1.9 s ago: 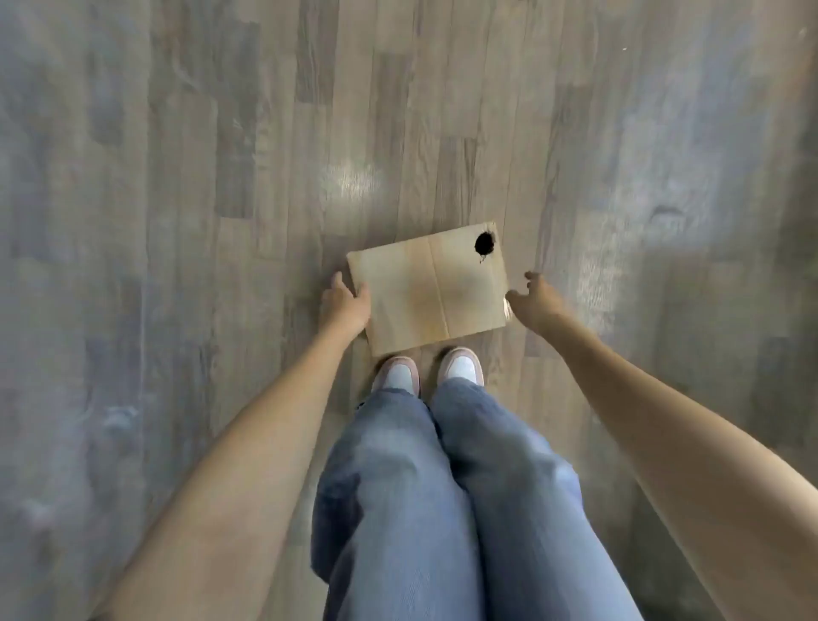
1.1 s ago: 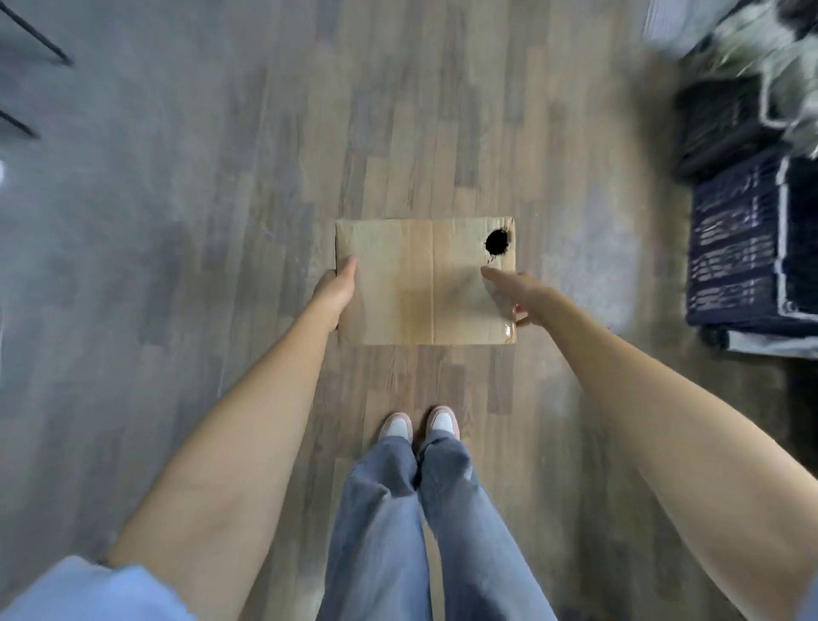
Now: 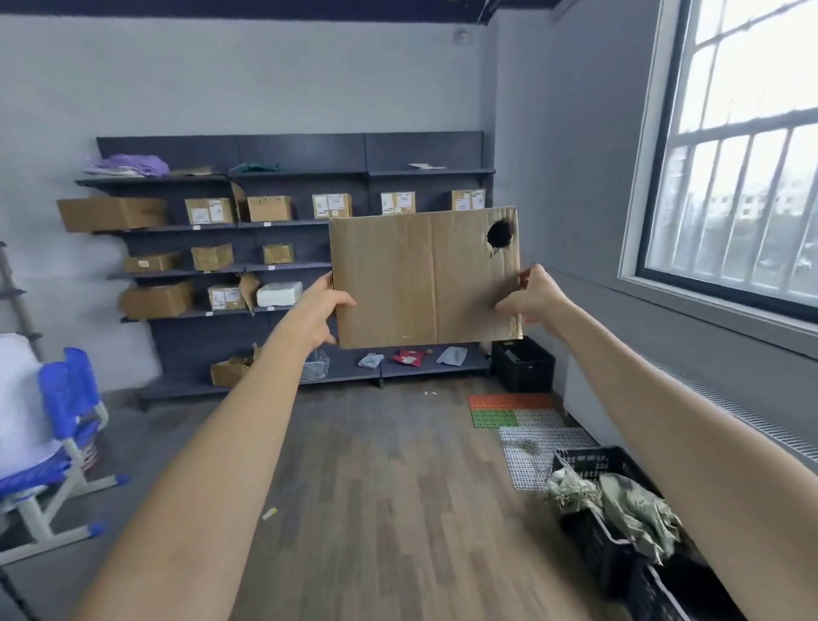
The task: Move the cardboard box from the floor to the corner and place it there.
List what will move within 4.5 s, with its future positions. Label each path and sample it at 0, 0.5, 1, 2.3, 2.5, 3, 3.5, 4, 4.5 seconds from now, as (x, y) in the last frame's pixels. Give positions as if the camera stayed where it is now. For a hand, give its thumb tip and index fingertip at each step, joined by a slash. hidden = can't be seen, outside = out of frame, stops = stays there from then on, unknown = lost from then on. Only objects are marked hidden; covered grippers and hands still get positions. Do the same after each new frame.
cardboard box with a round hole: (426, 278) (360, 253) (370, 260) (483, 266) (515, 277) (565, 335) (562, 417) (570, 440) (591, 449)
left hand: (352, 306)/(348, 275) (318, 272)/(320, 254) (342, 280)/(345, 272) (485, 286)/(488, 284) (513, 296)/(517, 296) (553, 342)/(560, 342) (539, 413)/(544, 413) (554, 433)/(554, 428) (563, 445)/(572, 444)
right hand: (494, 306)/(513, 283) (405, 274)/(428, 259) (404, 270)/(423, 263) (513, 290)/(523, 291) (542, 300)/(552, 301) (578, 354)/(588, 360) (573, 429)/(583, 435) (566, 450)/(571, 460) (581, 455)/(587, 465)

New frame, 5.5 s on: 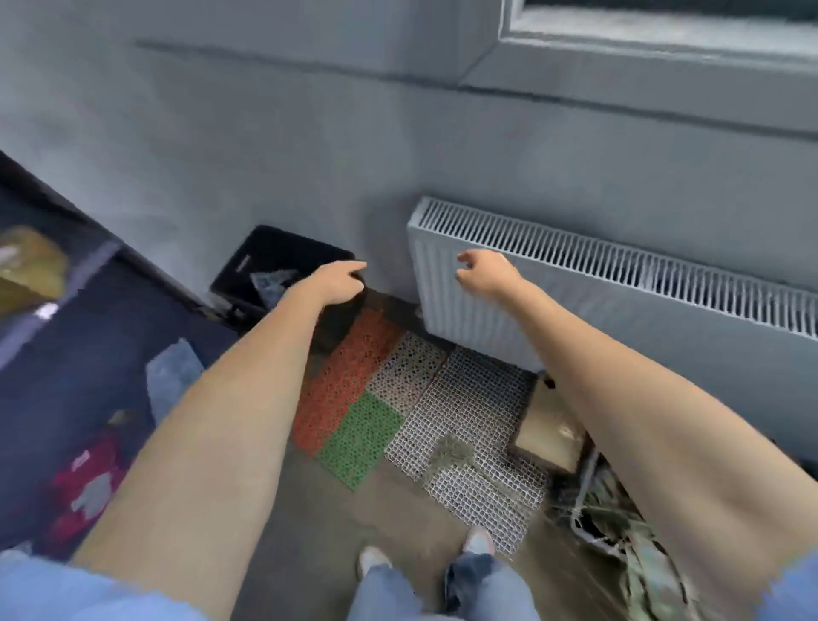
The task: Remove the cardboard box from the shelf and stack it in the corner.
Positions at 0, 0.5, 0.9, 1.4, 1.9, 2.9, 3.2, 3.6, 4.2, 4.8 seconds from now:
creased cardboard box with shipping labels: hidden hidden hidden hidden hidden hidden hidden hidden (358, 599) (486, 516)
left hand: (357, 286)/(364, 266) outside unknown
right hand: (461, 272)/(461, 259) outside unknown

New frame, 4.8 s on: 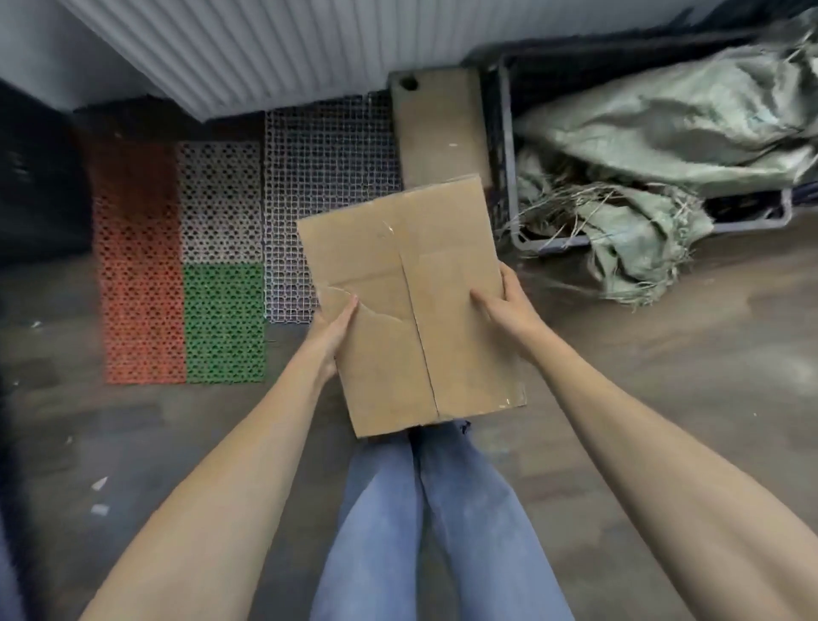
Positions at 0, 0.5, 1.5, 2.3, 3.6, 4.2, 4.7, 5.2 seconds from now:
creased cardboard box with shipping labels: (412, 307) (439, 269) (445, 281) stops
left hand: (360, 292)/(342, 302) (395, 261)/(390, 261) unknown
right hand: (471, 288)/(489, 262) (481, 262)/(491, 255) unknown

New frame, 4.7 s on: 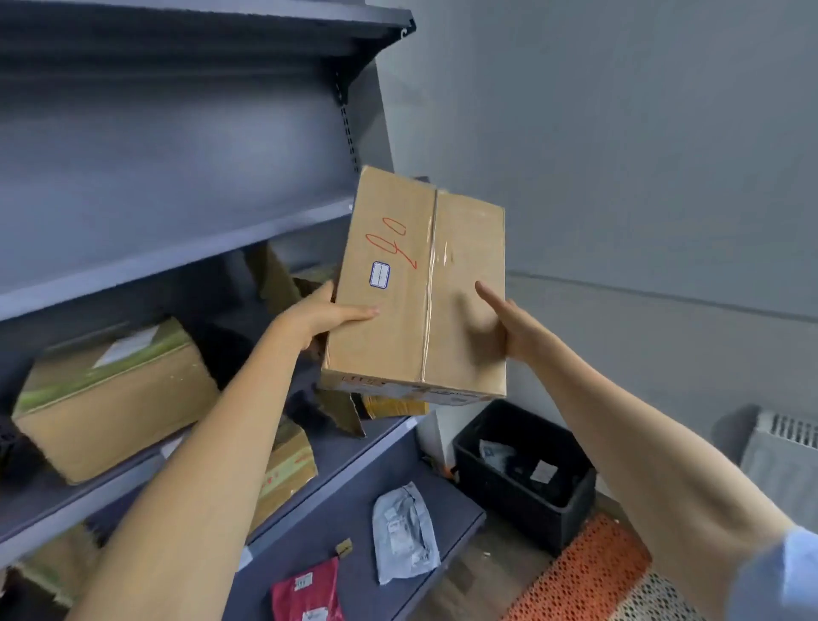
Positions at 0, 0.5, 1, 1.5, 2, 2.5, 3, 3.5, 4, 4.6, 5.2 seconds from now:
cardboard box with red handwriting: (419, 287) (745, 418) outside outside outside outside outside stops
left hand: (383, 311)/(359, 289) (688, 410)/(679, 381) outside outside/(807, 618) outside outside outside (671, 466)/(661, 456) (312, 494)/(298, 472) unknown
right hand: (470, 284)/(482, 300) (805, 447)/outside outside outside outside outside outside (750, 489)/(743, 486) (413, 420)/(406, 421) outside outside

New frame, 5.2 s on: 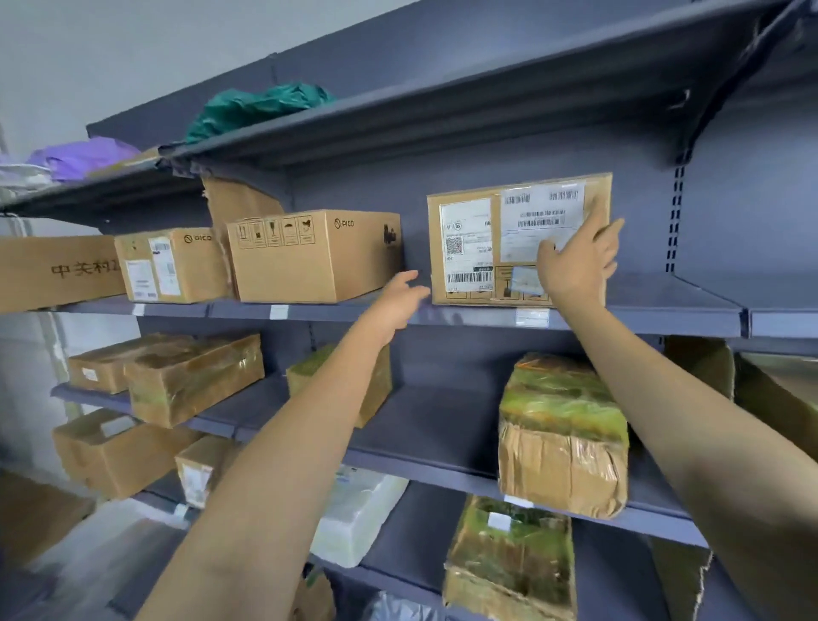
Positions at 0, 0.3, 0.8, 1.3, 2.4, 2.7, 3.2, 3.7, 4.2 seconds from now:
smooth cardboard box with shipping labels: (518, 242) (514, 246) (481, 278) (492, 343) hidden hidden hidden hidden hidden
left hand: (428, 287)/(418, 272) (445, 237)/(448, 243) (346, 221)/(375, 250) (414, 312)/(427, 293) unknown
right hand: (553, 244)/(604, 202) (582, 216)/(596, 214) (624, 192)/(580, 223) (562, 330)/(565, 334) unknown

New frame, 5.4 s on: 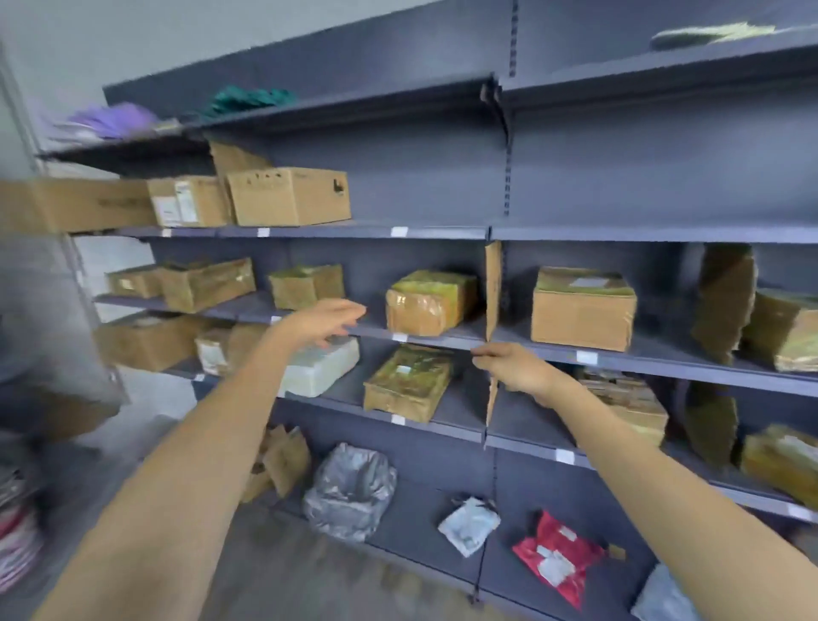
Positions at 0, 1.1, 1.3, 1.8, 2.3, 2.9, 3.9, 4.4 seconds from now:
large long cardboard box with Chinese characters: (77, 205) (77, 205) (77, 205) (77, 205) (68, 206) (77, 213) (81, 232) (103, 246)
left hand: (364, 305)/(365, 308) (35, 297)/(45, 298) (24, 300)/(32, 301) outside (12, 221)/(7, 219) outside/(8, 213) (1, 221)/(9, 233) (34, 229)/(45, 233)
right hand: (472, 357)/(467, 354) (117, 276)/(121, 274) (83, 272)/(89, 269) (35, 243)/(41, 235) (36, 208)/(46, 189) (35, 188)/(42, 173) (66, 198)/(71, 201) (84, 205)/(102, 205)

